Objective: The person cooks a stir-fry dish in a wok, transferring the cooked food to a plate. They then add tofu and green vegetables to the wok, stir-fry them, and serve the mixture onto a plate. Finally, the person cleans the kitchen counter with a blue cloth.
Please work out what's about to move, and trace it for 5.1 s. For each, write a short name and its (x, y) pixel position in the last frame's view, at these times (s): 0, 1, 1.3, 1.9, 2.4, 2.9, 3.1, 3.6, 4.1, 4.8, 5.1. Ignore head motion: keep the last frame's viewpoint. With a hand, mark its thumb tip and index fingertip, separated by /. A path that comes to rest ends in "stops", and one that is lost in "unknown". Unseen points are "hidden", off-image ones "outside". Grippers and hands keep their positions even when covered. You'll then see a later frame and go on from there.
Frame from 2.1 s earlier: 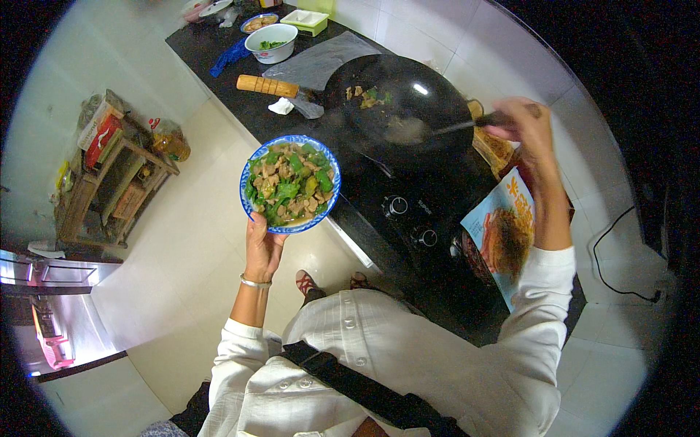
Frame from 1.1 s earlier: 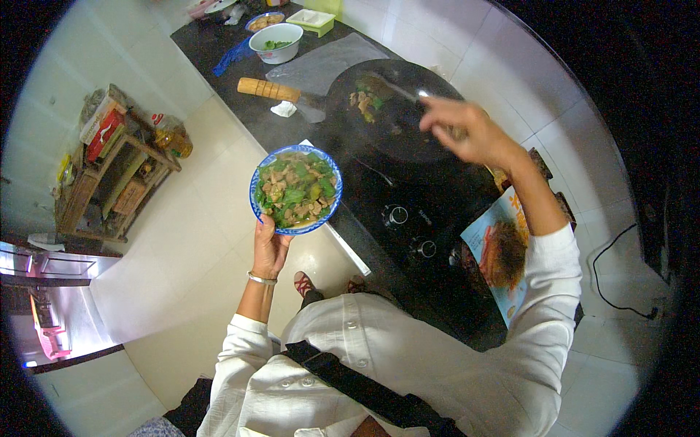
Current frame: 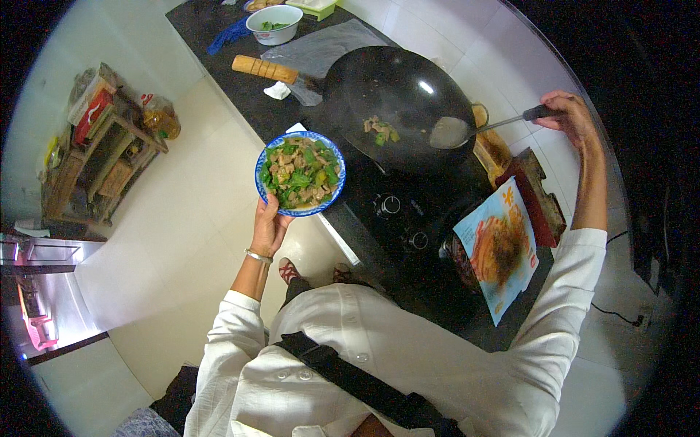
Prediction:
blue-rimmed plate of meat and pepper stir-fry: (300, 174) (310, 174) (314, 175) (312, 178) (314, 176) (305, 176) (297, 174) (283, 175) (281, 175) (275, 179) (268, 185)
metal spatula with wooden handle: (498, 123) (368, 101) (362, 78) (393, 92) (387, 81) (406, 130) (408, 140) (392, 132) (400, 131) (465, 149) (453, 132)
left hand: (272, 193)/(281, 180) (283, 188)/(290, 179) (284, 186)/(292, 178) (283, 190)/(293, 181) (286, 189)/(294, 180) (276, 193)/(286, 182) (271, 195)/(280, 182) (266, 198)/(270, 186) (264, 197)/(269, 184) (258, 204)/(262, 193) (256, 210)/(259, 199)
right hand: (550, 99)/(544, 99) (389, 110)/(385, 108) (395, 25)/(396, 21) (426, 94)/(421, 94) (469, 51)/(470, 51) (504, 150)/(493, 143) (484, 155)/(477, 151) (452, 123)/(442, 121) (477, 126)/(467, 122) (508, 158)/(503, 156) (461, 169)/(453, 171)

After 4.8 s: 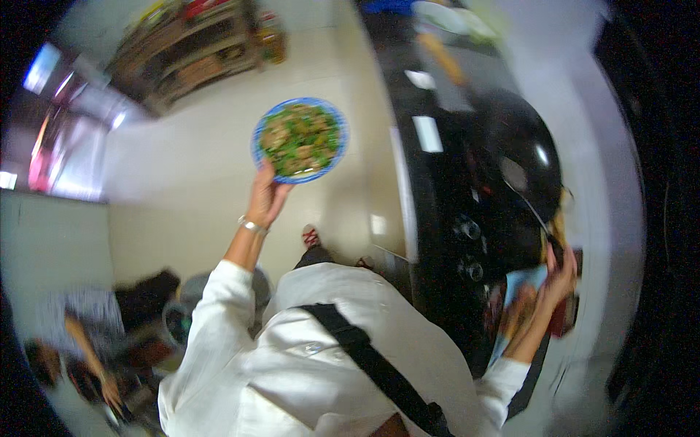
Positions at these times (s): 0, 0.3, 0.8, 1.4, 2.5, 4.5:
blue-rimmed plate of meat and pepper stir-fry: (300, 140) (288, 144) (280, 140) (324, 158) (250, 312) hidden
metal spatula with wooden handle: (533, 210) (595, 177) stops
left hand: (267, 160)/(282, 149) (260, 166)/(276, 154) (268, 171)/(261, 159) (334, 188)/(312, 181) (268, 310)/(260, 305) (474, 43)/(481, 53)
right hand: (570, 250)/(567, 243) (516, 228)/(507, 225) (421, 152)/(412, 155) (431, 85)/(423, 92) (327, 110)/(324, 118) (487, 42)/(479, 42)

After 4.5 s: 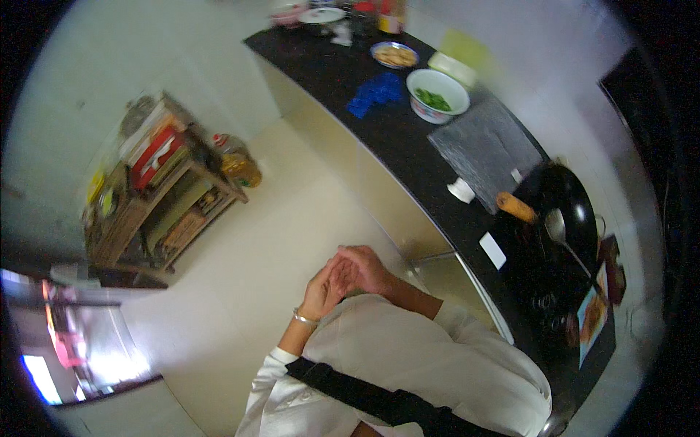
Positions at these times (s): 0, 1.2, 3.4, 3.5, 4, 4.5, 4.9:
blue-rimmed plate of tofu: (394, 55) (394, 55) (465, 151) (466, 143) (470, 142) (449, 168) (449, 168)
left hand: (329, 259)/(349, 252) (409, 55)/(409, 59) (439, 144)/(453, 137) (439, 139)/(452, 132) (448, 125)/(433, 131) (457, 244)/(442, 248) (550, 345)/(559, 339)
right hand: (344, 247)/(334, 267) (448, 249)/(440, 242) (442, 314)/(441, 306) (447, 321)/(446, 313) (465, 319)/(465, 312) outside/(451, 431) outside

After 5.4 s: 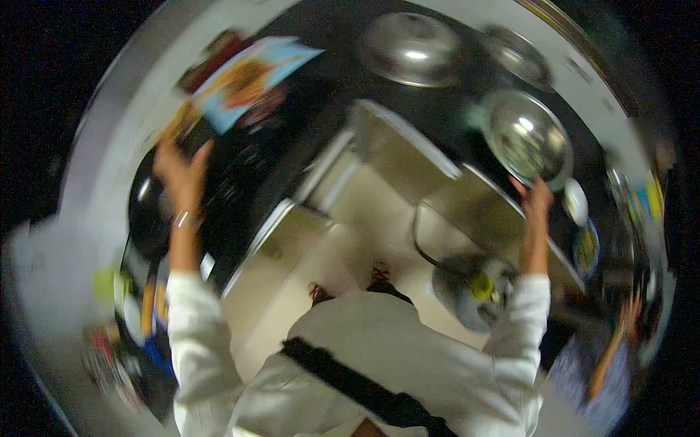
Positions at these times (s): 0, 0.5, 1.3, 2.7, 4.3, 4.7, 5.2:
metal spatula with wooden handle: (180, 173) (191, 180) (129, 245) (139, 282) (156, 278) (150, 289) (157, 287)
stainless steel basin: (527, 139) (456, 135) (192, 162) (145, 170) (512, 154) (522, 142) (486, 177)
left hand: (203, 150)/(167, 134) (218, 137)/(195, 119) (93, 273)/(89, 266) (115, 318)/(111, 314) (143, 329)/(140, 321) (141, 333)/(137, 326) (162, 323)/(157, 315)
right hand: (532, 173)/(527, 169) (500, 178)/(498, 184) (256, 148)/(263, 152) (180, 138)/(192, 135) (510, 181)/(512, 174) (512, 148)/(499, 149) (322, 225)/(315, 224)

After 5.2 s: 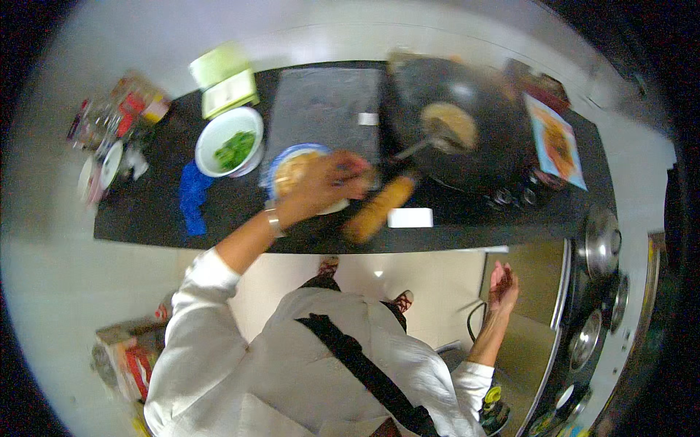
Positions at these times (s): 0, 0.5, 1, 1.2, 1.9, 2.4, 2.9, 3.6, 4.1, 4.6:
green lidded seasoning box: (229, 93) (229, 93) (229, 93) (231, 91) (224, 72) (244, 148) (266, 192) (261, 195) (263, 177) (284, 159)
small white plastic spoon: hidden hidden hidden hidden hidden (246, 165) (248, 201) (265, 206) (257, 195) (326, 176)
left hand: (364, 185)/(366, 169) (269, 156)/(272, 144) (198, 113)/(199, 116) (213, 106)/(215, 112) (201, 88)/(212, 84) (215, 158)/(227, 158) (234, 192)/(247, 192) (236, 194)/(236, 199) (234, 180)/(239, 188) (256, 182)/(259, 174)
right hand: (512, 270)/(507, 264) (419, 280)/(412, 276) (369, 283)/(363, 281) (339, 275)/(333, 272) (296, 255)/(295, 251) (236, 207)/(250, 185) (257, 227)/(254, 211) (265, 215)/(267, 220) (279, 209)/(282, 211) (355, 203)/(355, 203)

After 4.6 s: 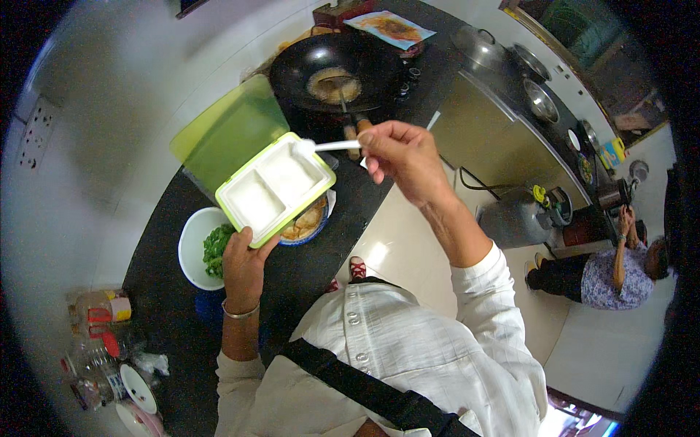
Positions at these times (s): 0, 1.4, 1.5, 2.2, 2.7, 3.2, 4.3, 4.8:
metal spatula with wooden handle: (345, 109) (345, 109) (345, 109) (345, 109) (345, 109) (345, 109) (336, 101) (365, 74)
green lidded seasoning box: (275, 189) (247, 193) (246, 190) (229, 195) (139, 248) (144, 257) (135, 263) (135, 263)
small white plastic spoon: (330, 145) (366, 89) (372, 87) (330, 146) (284, 221) hidden hidden hidden
left hand: (268, 235)/(262, 229) (235, 240)/(235, 234) (225, 237)/(232, 231) (218, 232)/(226, 226) (144, 276)/(149, 270) (148, 286)/(145, 281) (217, 267)/(212, 261) (294, 237)/(286, 241)
right hand: (367, 136)/(365, 141) (379, 82)/(380, 85) (376, 81)/(379, 82) (246, 211)/(238, 186) (294, 228)/(290, 225) (298, 242)/(297, 236) (343, 147)/(334, 137) (379, 56)/(376, 51)

